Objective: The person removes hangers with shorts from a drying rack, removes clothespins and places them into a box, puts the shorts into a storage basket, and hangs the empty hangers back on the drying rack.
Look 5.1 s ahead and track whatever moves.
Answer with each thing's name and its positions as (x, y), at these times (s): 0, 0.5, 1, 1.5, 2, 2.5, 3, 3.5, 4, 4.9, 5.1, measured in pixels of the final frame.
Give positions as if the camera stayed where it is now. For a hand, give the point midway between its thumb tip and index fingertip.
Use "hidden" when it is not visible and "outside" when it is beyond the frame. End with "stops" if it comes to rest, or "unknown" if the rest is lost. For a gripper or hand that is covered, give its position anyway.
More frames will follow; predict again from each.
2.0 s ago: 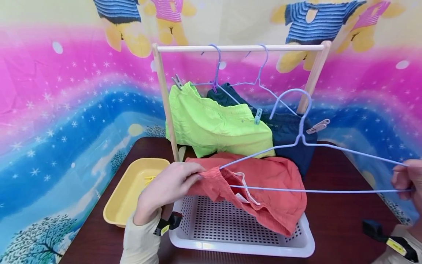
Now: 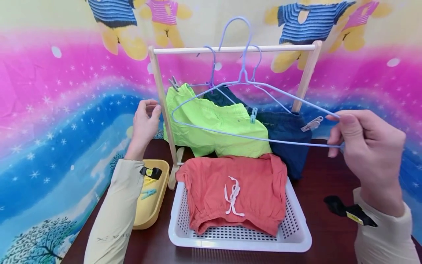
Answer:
light blue wire hanger: (243, 81) (217, 74) (205, 74) (194, 67) (180, 68) (179, 82) (177, 84) stops
left hand: (159, 104) (162, 102) (166, 103) (166, 103) (166, 103) (166, 104) (165, 105) (159, 111) (163, 124) (181, 147) (186, 152)
right hand: (339, 116) (298, 104) (267, 92) (247, 84) (227, 87) (221, 99) (213, 122) (237, 141) (260, 143) (273, 159) (276, 163)

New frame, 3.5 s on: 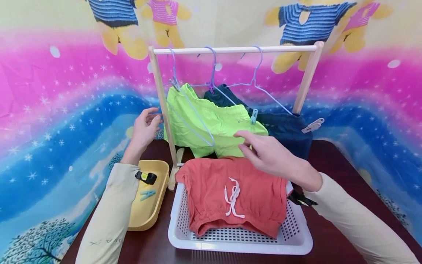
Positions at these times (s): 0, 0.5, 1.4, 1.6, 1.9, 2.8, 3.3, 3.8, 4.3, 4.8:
coral red shorts: (235, 195) (235, 195) (235, 195) (235, 195) (235, 195) (235, 194) (236, 190) (235, 182) (237, 182) (241, 193)
left hand: (160, 112) (164, 124) (181, 147) (186, 152) (190, 159) (190, 165) (190, 162) (188, 158) (190, 170) (196, 198)
right hand: (238, 142) (261, 144) (274, 160) (277, 163) (278, 170) (284, 168) (286, 161) (290, 156) (291, 166) (290, 185)

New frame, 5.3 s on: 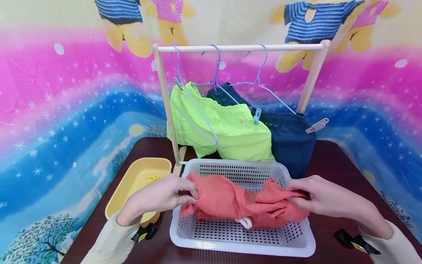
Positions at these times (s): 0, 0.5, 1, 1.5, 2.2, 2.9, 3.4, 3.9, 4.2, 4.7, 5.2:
neon green shorts: (218, 125) (218, 125) (218, 125) (218, 125) (218, 125) (218, 125) (218, 125) (218, 127) (219, 127) (224, 123) (229, 122)
light blue wire hanger: (216, 83) (216, 83) (216, 83) (216, 83) (216, 83) (216, 83) (216, 83) (215, 83) (215, 83) (222, 75) (236, 71)
grey clothespin: (178, 82) (178, 82) (178, 82) (178, 82) (178, 82) (178, 82) (178, 82) (178, 83) (177, 84) (183, 75) (189, 69)
teal clothespin: (257, 116) (257, 116) (257, 116) (257, 116) (257, 116) (257, 116) (255, 119) (252, 124) (254, 122) (265, 114) (281, 116)
left hand: (198, 207) (200, 211) (194, 178) (183, 136) (168, 112) stops
right hand: (290, 203) (279, 214) (284, 193) (282, 156) (272, 124) (261, 123) (258, 129) (257, 131) (259, 129) (269, 124) (282, 125)

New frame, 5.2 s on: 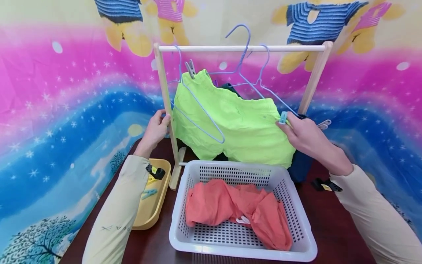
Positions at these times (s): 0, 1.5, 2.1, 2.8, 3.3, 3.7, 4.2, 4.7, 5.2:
neon green shorts: (231, 123) (244, 139) (251, 151) (250, 161) (251, 169) (251, 176) (248, 179) (237, 183) (237, 182)
light blue wire hanger: (238, 72) (274, 96) (278, 114) (257, 127) (252, 134) (249, 142) (241, 147) (226, 155) (228, 153)
grey clothespin: (191, 69) (204, 87) (204, 108) (192, 132) (188, 144) (185, 155) (180, 165) (173, 175) (171, 174)
teal clothespin: (284, 118) (327, 152) (334, 162) (325, 164) (323, 163) (325, 166) (316, 166) (298, 168) (301, 168)
left hand: (171, 112) (171, 116) (168, 124) (168, 139) (175, 147) (178, 152) (177, 156) (174, 171) (170, 175)
right hand: (285, 127) (324, 151) (331, 159) (320, 164) (321, 173) (323, 178) (315, 178) (302, 182) (304, 182)

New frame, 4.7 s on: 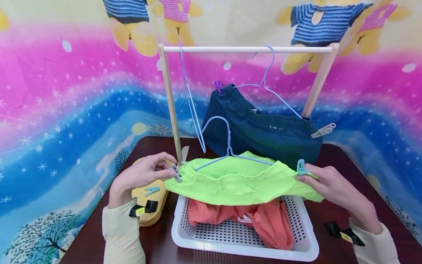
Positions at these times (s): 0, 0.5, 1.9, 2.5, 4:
grey clothespin: (176, 173) (175, 171) (171, 155) (162, 168) (155, 183)
left hand: (177, 169) (174, 172) (165, 156) (161, 169) (158, 164)

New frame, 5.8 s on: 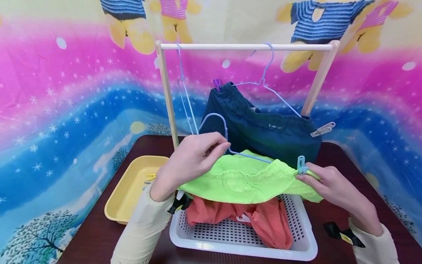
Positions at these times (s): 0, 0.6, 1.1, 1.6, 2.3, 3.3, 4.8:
neon green shorts: (240, 180) (244, 186) (245, 191) (248, 196) (252, 197) (255, 193) (242, 182)
light blue wire hanger: (228, 149) (223, 130) (223, 152) (223, 155) (223, 155) (224, 148) (227, 151)
teal clothespin: (301, 166) (301, 166) (301, 168) (302, 168) (301, 168) (280, 159) (203, 181)
left hand: (230, 150) (275, 151) (298, 156) (306, 165) (306, 169) (284, 164) (199, 186)

